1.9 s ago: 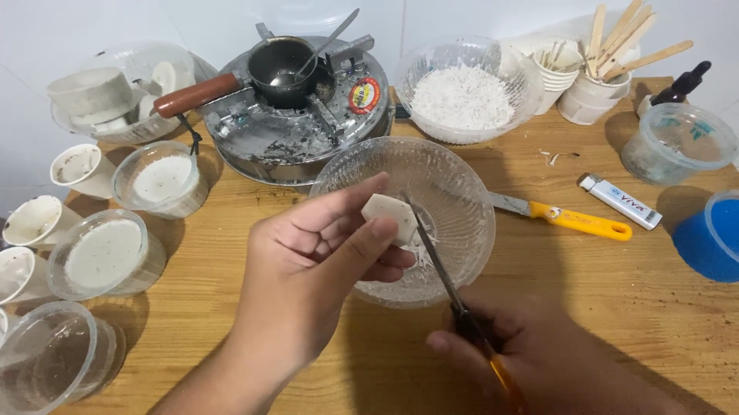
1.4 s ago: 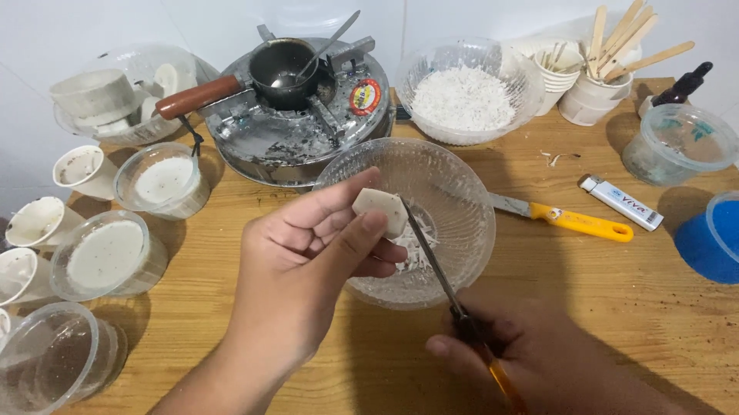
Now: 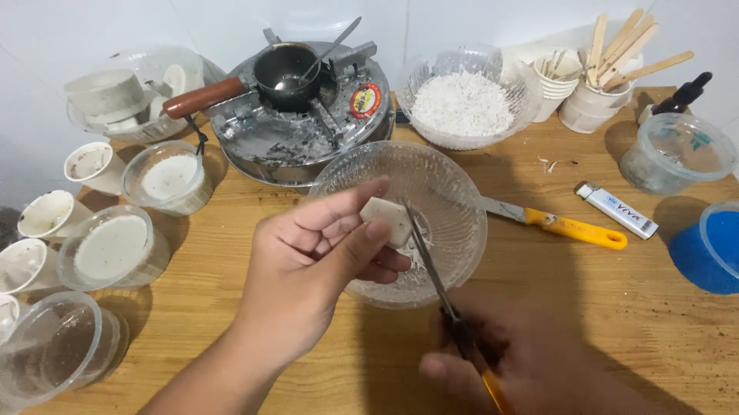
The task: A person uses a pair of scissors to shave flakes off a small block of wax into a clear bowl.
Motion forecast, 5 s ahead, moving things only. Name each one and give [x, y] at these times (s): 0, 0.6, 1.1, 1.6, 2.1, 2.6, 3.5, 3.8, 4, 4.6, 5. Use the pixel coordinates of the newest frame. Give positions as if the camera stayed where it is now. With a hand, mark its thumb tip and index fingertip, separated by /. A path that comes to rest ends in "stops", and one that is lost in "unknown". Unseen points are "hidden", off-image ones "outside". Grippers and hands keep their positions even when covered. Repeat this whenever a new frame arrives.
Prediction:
orange-handled scissors: [451, 315] [449, 312] [451, 312] [450, 311] [447, 312] [450, 311] [442, 303] [450, 312] [444, 304] [449, 315] [448, 314]
left hand: [382, 232]/[385, 186] [377, 230]/[388, 185] [375, 230]/[383, 185] [373, 230]/[381, 187] [376, 226]/[364, 213] [381, 232]/[364, 222] [372, 223]/[371, 206] [376, 225]/[376, 207] stops
right hand: [424, 363]/[454, 359] [422, 341]/[431, 336] [422, 344]/[458, 350] [422, 342]/[464, 353] [419, 340]/[433, 336] [426, 343]/[441, 342] [415, 350]/[390, 283] [423, 346]/[452, 351] [422, 351]/[410, 317] [421, 351]/[454, 353] [424, 364]/[438, 352]

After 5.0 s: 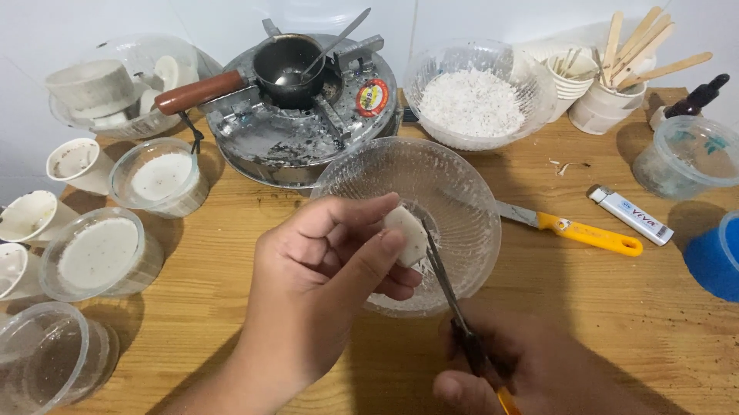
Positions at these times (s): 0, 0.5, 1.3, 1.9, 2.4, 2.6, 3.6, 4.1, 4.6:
left hand: [393, 242]/[394, 210] [389, 235]/[389, 206] [394, 240]/[397, 213] [385, 233]/[389, 203] [388, 236]/[389, 209] [397, 242]/[399, 217] [404, 248]/[409, 218] [401, 247]/[407, 212] [397, 243]/[403, 211]
right hand: [440, 383]/[452, 368] [435, 361]/[471, 360] [438, 372]/[461, 372] [433, 360]/[441, 347] [434, 360]/[469, 364] [438, 385]/[460, 376] [445, 384]/[457, 373] [438, 380]/[457, 371] [440, 372]/[472, 373]

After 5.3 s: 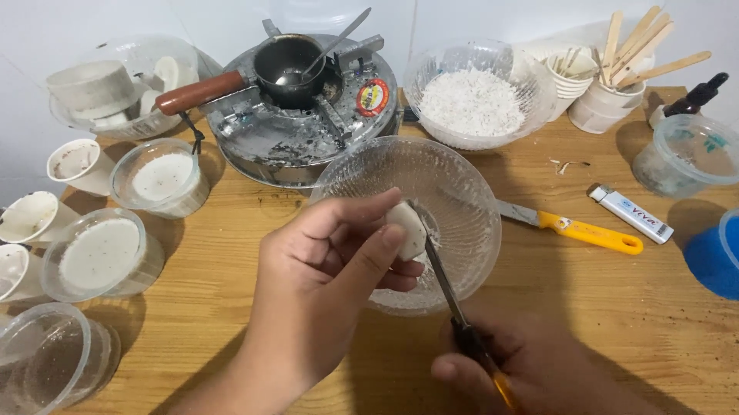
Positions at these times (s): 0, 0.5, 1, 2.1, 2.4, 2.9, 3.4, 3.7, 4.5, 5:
orange-handled scissors: [462, 323] [462, 323] [465, 324] [464, 321] [454, 338] [465, 321] [462, 322] [462, 324] [457, 322] [465, 323]
small white wax block: [406, 229] [402, 228] [390, 220] [396, 232] [374, 220] [385, 223] [404, 241] [402, 242] [393, 229] [388, 223]
left hand: [394, 235]/[400, 205] [392, 232]/[395, 202] [376, 222]/[377, 194] [382, 226]/[391, 199] [372, 213]/[359, 210] [365, 212]/[377, 200] [410, 255]/[402, 214] [402, 247]/[391, 221] [386, 234]/[381, 209] [380, 227]/[375, 201]
right hand: [437, 365]/[468, 369] [435, 363]/[475, 373] [442, 369]/[432, 340] [439, 373]/[456, 356] [432, 394]/[445, 371] [437, 368]/[456, 360] [429, 373]/[450, 352] [433, 359]/[467, 364] [434, 352]/[461, 356] [440, 368]/[412, 322]

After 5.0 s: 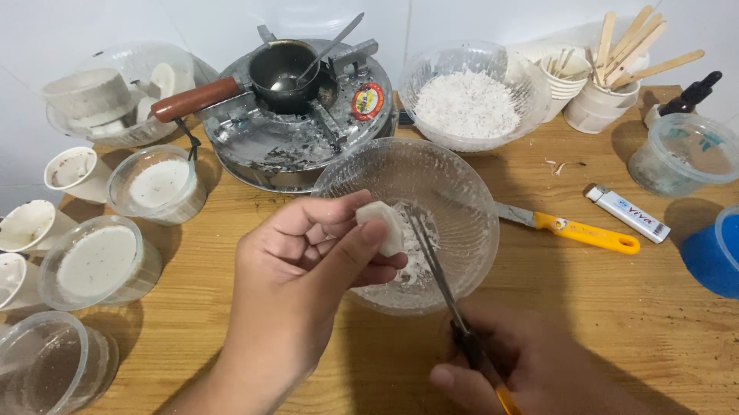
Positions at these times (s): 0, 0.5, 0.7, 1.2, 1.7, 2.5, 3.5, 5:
small white wax block: [381, 227] [396, 240] [406, 248] [407, 251] [401, 244] [400, 243] [408, 249] [399, 239]
left hand: [373, 232]/[368, 205] [391, 241]/[385, 220] [402, 248]/[398, 226] [404, 252]/[400, 228] [395, 245]/[394, 219] [396, 244]/[393, 220] [403, 250]/[402, 224] [392, 242]/[393, 213]
right hand: [435, 371]/[408, 325] [439, 350]/[468, 353] [434, 373]/[441, 356] [432, 371]/[453, 366] [430, 358]/[464, 365] [429, 376]/[457, 372] [435, 378]/[465, 380] [433, 361]/[471, 361]

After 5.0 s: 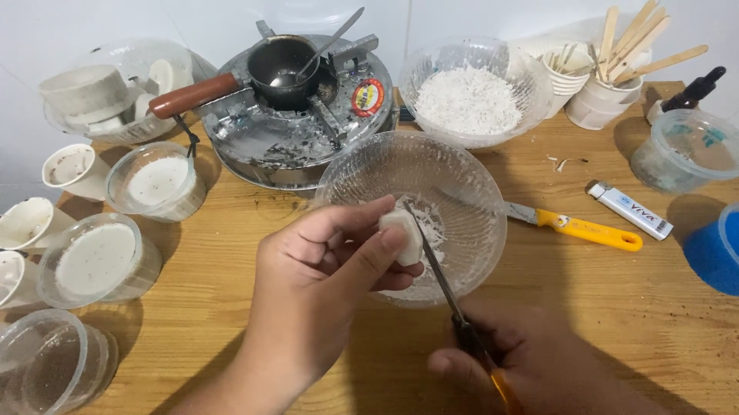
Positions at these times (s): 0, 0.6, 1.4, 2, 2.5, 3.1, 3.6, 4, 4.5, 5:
small white wax block: [401, 235] [406, 242] [398, 234] [402, 237] [405, 240] [408, 244] stops
left hand: [394, 239]/[394, 210] [401, 244]/[402, 215] [392, 238]/[392, 207] [394, 241]/[395, 208] [398, 243]/[398, 211] [403, 246]/[404, 217] [409, 253]/[410, 221] stops
right hand: [435, 358]/[474, 358] [437, 379]/[460, 371] [437, 363]/[472, 360] [440, 366]/[478, 363] [450, 387]/[397, 297] [450, 384]/[467, 370] [460, 388]/[459, 372] [451, 381]/[417, 346] [451, 381]/[462, 378] [445, 383]/[461, 368]

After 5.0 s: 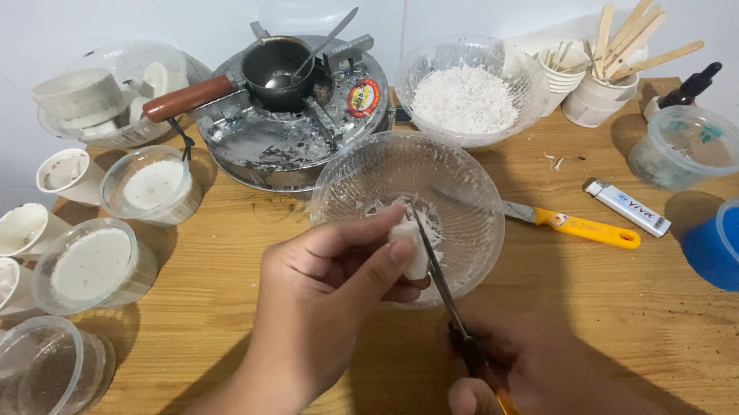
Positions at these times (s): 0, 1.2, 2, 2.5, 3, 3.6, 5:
orange-handled scissors: [463, 331] [464, 331] [461, 328] [462, 328] [487, 303] [505, 213] [464, 300]
small white wax block: [409, 249] [412, 250] [408, 247] [403, 245] [378, 215] [372, 211] [393, 230]
left hand: [405, 256]/[402, 217] [405, 255]/[404, 218] [403, 252]/[400, 215] [396, 248]/[396, 215] [367, 233]/[366, 180] [379, 241]/[356, 199] [384, 251]/[383, 222]
right hand: [443, 385]/[460, 369] [446, 383]/[468, 376] [444, 378]/[469, 366] [443, 373]/[470, 360] [458, 363]/[465, 324] [490, 296]/[473, 219] [455, 341]/[433, 291]

